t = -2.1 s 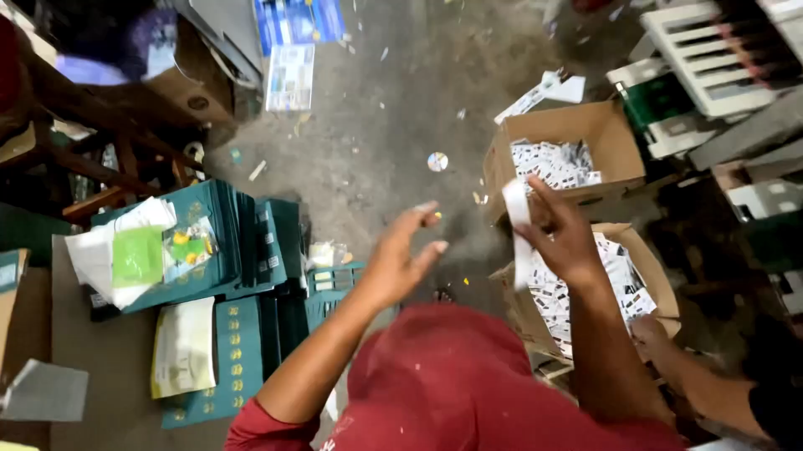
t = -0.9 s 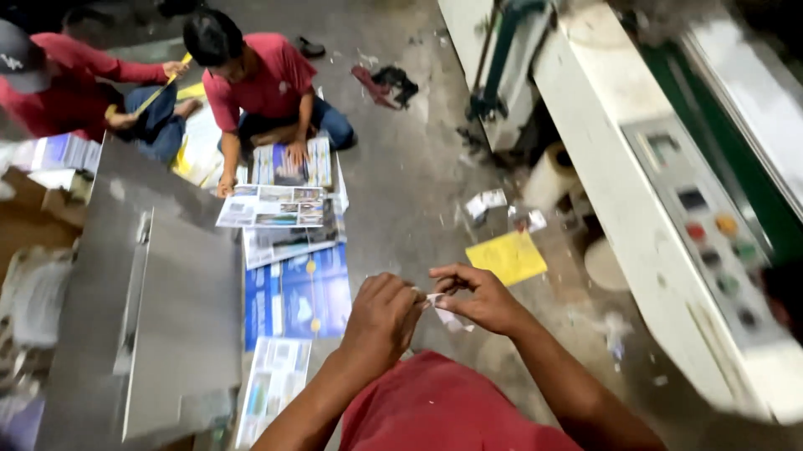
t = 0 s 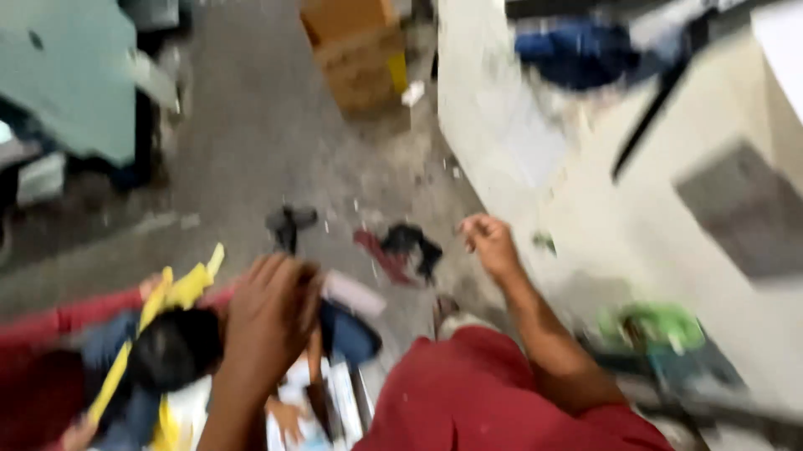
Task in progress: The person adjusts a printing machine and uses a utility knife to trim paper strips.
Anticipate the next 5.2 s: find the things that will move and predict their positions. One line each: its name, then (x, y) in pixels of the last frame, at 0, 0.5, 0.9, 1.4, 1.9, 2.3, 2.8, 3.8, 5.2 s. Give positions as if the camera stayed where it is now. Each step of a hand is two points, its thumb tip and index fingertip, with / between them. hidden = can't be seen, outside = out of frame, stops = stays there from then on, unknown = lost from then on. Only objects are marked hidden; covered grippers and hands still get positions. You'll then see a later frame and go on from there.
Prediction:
white paper strip: (351, 294) (239, 176) outside outside outside outside outside hidden hidden
left hand: (317, 285)/(308, 274) (209, 172)/(199, 171) outside outside outside outside outside outside outside
right hand: (464, 223)/(459, 226) (377, 143)/(381, 152) outside outside outside outside outside outside unknown

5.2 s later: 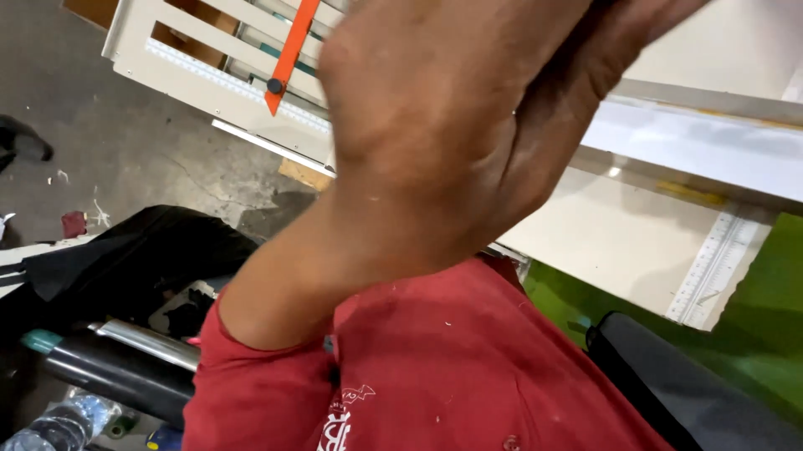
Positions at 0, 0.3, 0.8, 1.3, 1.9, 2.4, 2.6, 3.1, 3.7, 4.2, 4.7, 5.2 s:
white paper strip: hidden (789, 21) (554, 114) (535, 131) (514, 118) (516, 120) (516, 119) (516, 123) (517, 120) (521, 124) (520, 108) (519, 108)
left hand: (556, 33)/(527, 44) (601, 33)/(553, 42) (456, 121)/(444, 93) (439, 105)/(438, 87) (440, 115)/(433, 75) (449, 126)/(442, 104) (446, 113)/(442, 82) (449, 117)/(452, 107) (448, 118)/(453, 114) (440, 112)/(449, 110) (431, 115)/(427, 88) (418, 160)/(419, 161)

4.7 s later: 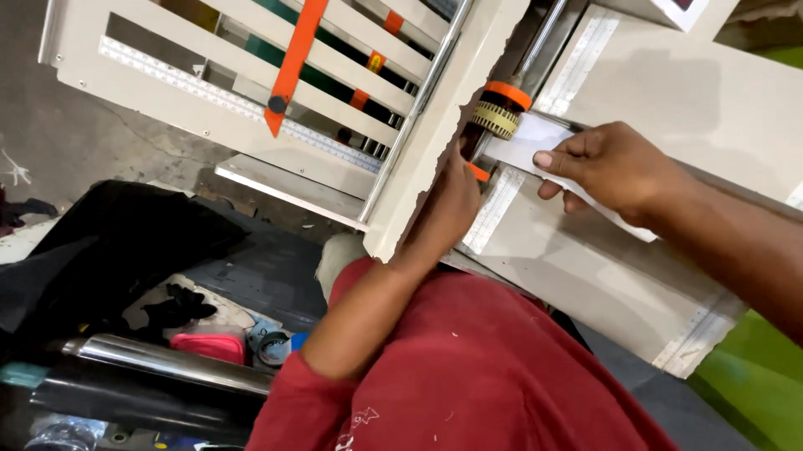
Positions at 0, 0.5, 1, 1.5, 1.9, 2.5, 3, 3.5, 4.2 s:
white paper strip: (568, 184) (572, 190) (572, 191) (559, 185) (555, 182) (541, 177) (543, 178) (565, 188) (567, 192)
left hand: (468, 168)/(464, 133) (448, 208)/(447, 206) (448, 211)/(448, 207) (442, 207)/(449, 200) (450, 207)/(451, 204) (448, 214)/(450, 201) (465, 193)/(467, 181) (474, 149)/(474, 138) (485, 155)/(463, 121)
right hand: (535, 158)/(543, 175) (545, 171)/(554, 194) (547, 171)/(558, 190) (534, 167)/(543, 188) (527, 161)/(535, 183) (519, 155)/(529, 185) (526, 163)/(534, 183) (530, 164)/(537, 184) (532, 170)/(540, 188)

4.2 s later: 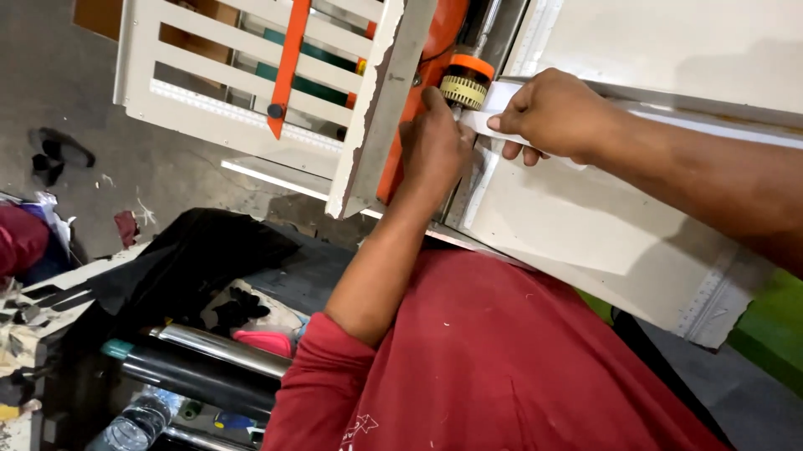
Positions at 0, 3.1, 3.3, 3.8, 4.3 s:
white paper strip: (521, 137) (533, 153) stops
yellow utility knife: hidden (558, 226) (542, 198) (588, 261) (548, 240)
left hand: (464, 127)/(435, 97) (519, 96)/(545, 60) (514, 104)/(542, 79) (510, 260)/(541, 229) (485, 261)/(517, 273)
right hand: (489, 124)/(506, 144) (589, 225)/(595, 217) (550, 210)/(567, 200) (590, 295)/(664, 267) (540, 256)/(581, 228)

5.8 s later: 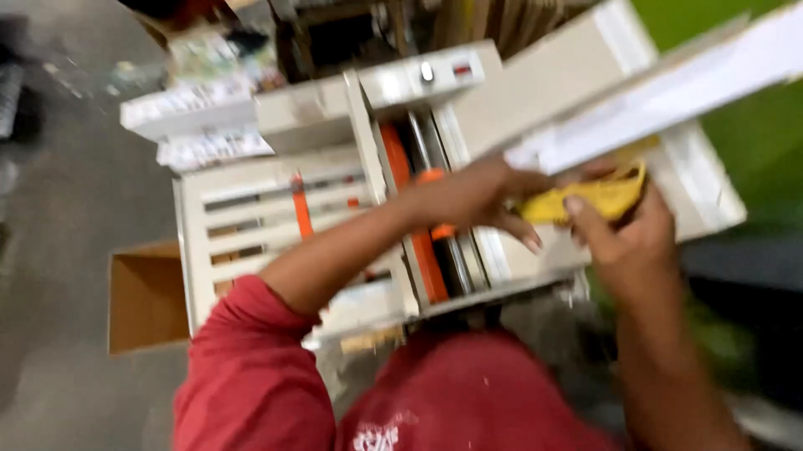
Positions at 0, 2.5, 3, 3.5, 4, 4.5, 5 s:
white paper strip: hidden hidden hidden hidden (330, 220) (347, 231) (358, 226)
yellow utility knife: (581, 200) (470, 178) (535, 210) (581, 245) (588, 277) (575, 279) (586, 263)
right hand: (577, 201)/(598, 172) (458, 183)/(471, 169) (542, 207)/(549, 191) (601, 243)/(613, 232) (617, 277)/(608, 274) (600, 274)/(593, 268) (616, 262)/(620, 260)

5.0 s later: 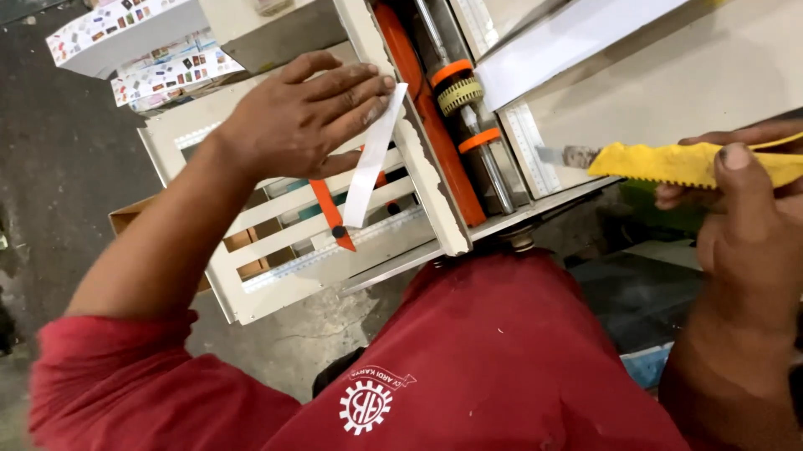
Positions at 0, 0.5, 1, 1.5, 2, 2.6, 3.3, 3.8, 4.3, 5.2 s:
white paper strip: (373, 155) (380, 106) stops
yellow utility knife: (678, 164) (608, 130) (578, 117) (577, 114) (628, 118) (656, 77) (591, 128) (624, 95) (604, 111) (536, 135)
left hand: (367, 149)/(387, 93) (416, 130)/(426, 102) (495, 129)/(483, 106) (481, 105)/(470, 106) (486, 103)/(466, 115) (477, 102)/(464, 111) (472, 110)/(459, 111) (500, 143)/(471, 139) (502, 161)/(485, 172) (497, 177)/(493, 177)
right hand: (726, 159)/(729, 155) (625, 137)/(643, 118) (600, 148)/(594, 123) (601, 149)/(591, 121) (657, 154)/(651, 131) (691, 107)/(687, 89) (632, 154)/(595, 122) (648, 135)/(632, 87) (644, 128)/(606, 107) (571, 153)/(550, 127)

